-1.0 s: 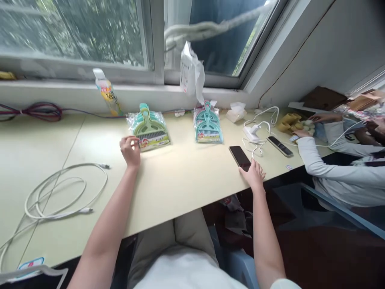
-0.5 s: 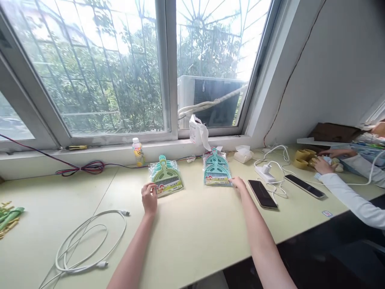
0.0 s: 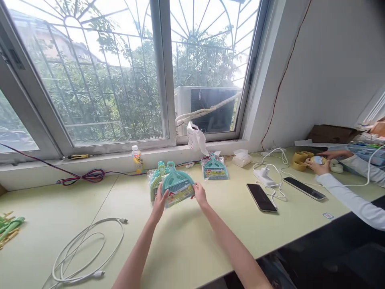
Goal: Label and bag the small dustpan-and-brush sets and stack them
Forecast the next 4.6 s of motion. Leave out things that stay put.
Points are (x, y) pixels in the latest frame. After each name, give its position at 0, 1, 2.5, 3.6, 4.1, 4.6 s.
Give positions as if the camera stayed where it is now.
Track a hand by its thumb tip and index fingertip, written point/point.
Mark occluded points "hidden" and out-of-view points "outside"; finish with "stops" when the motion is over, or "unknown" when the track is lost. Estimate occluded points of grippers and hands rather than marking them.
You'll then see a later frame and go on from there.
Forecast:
teal dustpan: (177, 185) (174, 192) (176, 201) (186, 190) (173, 194) (181, 202)
small teal brush: (177, 185) (174, 193) (177, 201) (187, 190) (175, 195) (185, 208)
colorful paper label: (179, 194) (183, 199) (187, 201) (194, 193) (220, 195) (228, 196)
clear plastic bag: (177, 185) (174, 192) (171, 201) (128, 204) stops
right hand: (195, 186)/(192, 186) (185, 194)/(185, 193) (185, 197)/(185, 194) (194, 189)/(194, 188) (223, 189)/(224, 181) (182, 197)/(183, 196)

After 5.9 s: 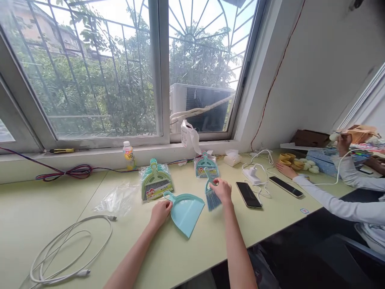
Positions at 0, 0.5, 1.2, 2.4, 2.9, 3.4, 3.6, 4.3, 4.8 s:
teal dustpan: (186, 213) (191, 209) (191, 208) (178, 196) (176, 195) stops
small teal brush: (212, 193) (193, 213) (192, 212) (179, 196) (177, 196) (176, 195) (173, 193) (175, 192) (176, 193)
colorful paper label: (218, 192) (218, 192) (218, 192) (213, 207) (200, 269) (206, 178) (178, 197) (181, 206) (181, 203)
left hand: (172, 201)/(170, 212) (171, 202)/(178, 197) (172, 203)/(178, 201) (174, 197)/(171, 188) (172, 196)/(169, 188) (172, 196)/(169, 190) (171, 195)/(168, 189) (174, 201)/(168, 189) (176, 202)/(171, 190)
right hand: (210, 185)/(212, 185) (184, 204)/(185, 203) (181, 204)/(182, 203) (213, 221)/(215, 208) (207, 269)/(195, 269) (207, 183)/(204, 178) (181, 199)/(176, 194) (180, 200)/(179, 196) (184, 197)/(185, 193)

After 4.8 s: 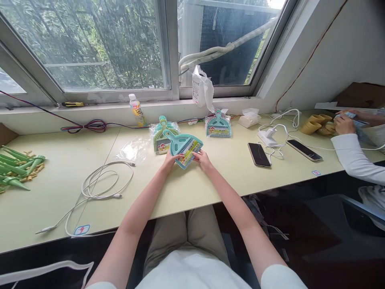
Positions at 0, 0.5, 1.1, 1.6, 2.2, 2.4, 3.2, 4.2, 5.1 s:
teal dustpan: (184, 149) (187, 147) (190, 146) (197, 141) (188, 153) (189, 149) (188, 146) (190, 143) (195, 141)
small teal brush: (185, 149) (187, 147) (190, 146) (198, 141) (188, 153) (190, 149) (188, 146) (191, 143) (195, 142)
colorful paper label: (189, 153) (191, 151) (193, 150) (201, 145) (192, 156) (193, 151) (190, 150) (194, 150) (198, 147)
clear plastic bag: (135, 151) (135, 151) (149, 128) (165, 135) (162, 135) (161, 134) (174, 139) (189, 140) (194, 139)
left hand: (184, 155)/(180, 146) (156, 146)/(151, 139) (143, 146)/(149, 139) (164, 149)/(164, 146) (158, 145)/(159, 146) (160, 146)/(162, 146) (178, 146)/(180, 142) (189, 153)/(181, 145) (194, 157)/(190, 147)
right hand: (192, 152)/(193, 150) (195, 151)/(196, 148) (197, 150)/(199, 148) (204, 147)/(206, 145) (197, 153)/(197, 150) (197, 151)/(199, 148) (195, 150)/(196, 147) (198, 150)/(199, 148) (201, 149)/(204, 146)

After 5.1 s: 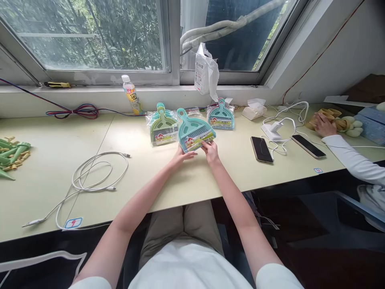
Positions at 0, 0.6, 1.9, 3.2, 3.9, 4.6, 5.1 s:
teal dustpan: (194, 132) (193, 135) (190, 138) (204, 131) (168, 130) (162, 122) (162, 117)
small teal brush: (195, 133) (193, 136) (190, 139) (204, 132) (169, 132) (162, 124) (163, 118)
colorful paper label: (199, 140) (197, 142) (193, 145) (201, 138) (168, 140) (164, 132) (164, 126)
clear plastic bag: (194, 130) (193, 133) (190, 138) (204, 131) (168, 130) (162, 122) (162, 117)
stack of bagged green and teal dustpan sets: (163, 127) (163, 127) (163, 127) (163, 127) (163, 127) (163, 127) (157, 112)
left hand: (193, 150)/(189, 138) (189, 147)/(183, 137) (184, 150)/(183, 145) (171, 147)/(165, 130) (153, 139)/(155, 137) (157, 137)/(145, 126) (159, 126)/(146, 118)
right hand: (200, 141)/(204, 138) (198, 142)/(202, 140) (204, 139)/(204, 140) (208, 140)/(215, 140) (181, 137)/(184, 133) (176, 130)/(180, 126) (174, 125)/(177, 117)

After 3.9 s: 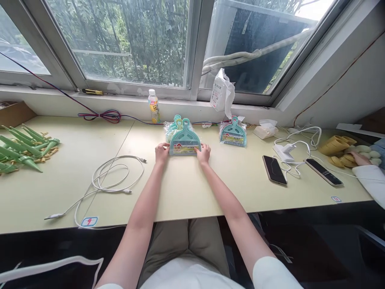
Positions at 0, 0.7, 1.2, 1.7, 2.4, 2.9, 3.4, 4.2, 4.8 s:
teal dustpan: (185, 140) (180, 132) (180, 127) (180, 126) (182, 120) stops
small teal brush: (185, 142) (180, 133) (180, 128) (179, 128) (182, 122) stops
colorful paper label: (184, 149) (180, 142) (180, 137) (180, 138) (182, 132) stops
clear plastic bag: (185, 140) (180, 132) (180, 127) (180, 126) (182, 120) stops
stack of bagged green and teal dustpan sets: (173, 131) (173, 131) (179, 125) (178, 125) (181, 117) stops
left hand: (169, 147)/(171, 146) (173, 146)/(164, 134) (175, 135)/(164, 127) (173, 133)/(169, 128) (176, 126)/(170, 120) (178, 127)/(171, 121) (175, 125)/(169, 120) (171, 123)/(168, 125) (171, 123)/(168, 126)
right hand: (196, 149)/(199, 145) (191, 141)/(195, 138) (189, 135)/(192, 129) (189, 136)/(191, 129) (190, 129)/(193, 123) unknown

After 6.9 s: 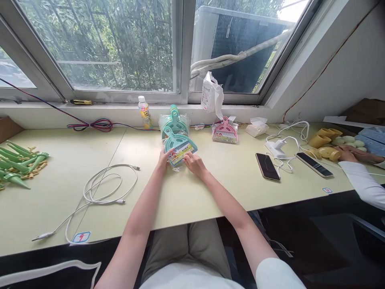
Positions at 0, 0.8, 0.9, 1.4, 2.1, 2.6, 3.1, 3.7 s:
teal dustpan: (179, 148) (184, 147) (184, 148) (192, 148) (197, 145) (195, 146) (183, 153) (194, 157)
small teal brush: (179, 149) (184, 148) (185, 149) (193, 148) (197, 146) (195, 147) (184, 155) (196, 158)
colorful paper label: (182, 154) (191, 158) (192, 159) (206, 154) (203, 153) (206, 154) (228, 157) (228, 157)
clear plastic bag: (179, 149) (184, 149) (184, 148) (145, 138) (143, 149) stops
left hand: (175, 148)/(174, 144) (179, 157)/(179, 148) (177, 152)/(179, 147) (137, 143)/(142, 141) (148, 152)/(127, 147) (179, 146)/(180, 143) (174, 148)/(175, 145) (190, 151)/(190, 146)
right hand: (185, 158)/(185, 160) (190, 153)/(195, 149) (189, 153)/(195, 150) (198, 149)/(200, 149) (202, 148)/(204, 148) (200, 149)/(202, 149) (219, 150)/(220, 142) (195, 150)/(197, 151)

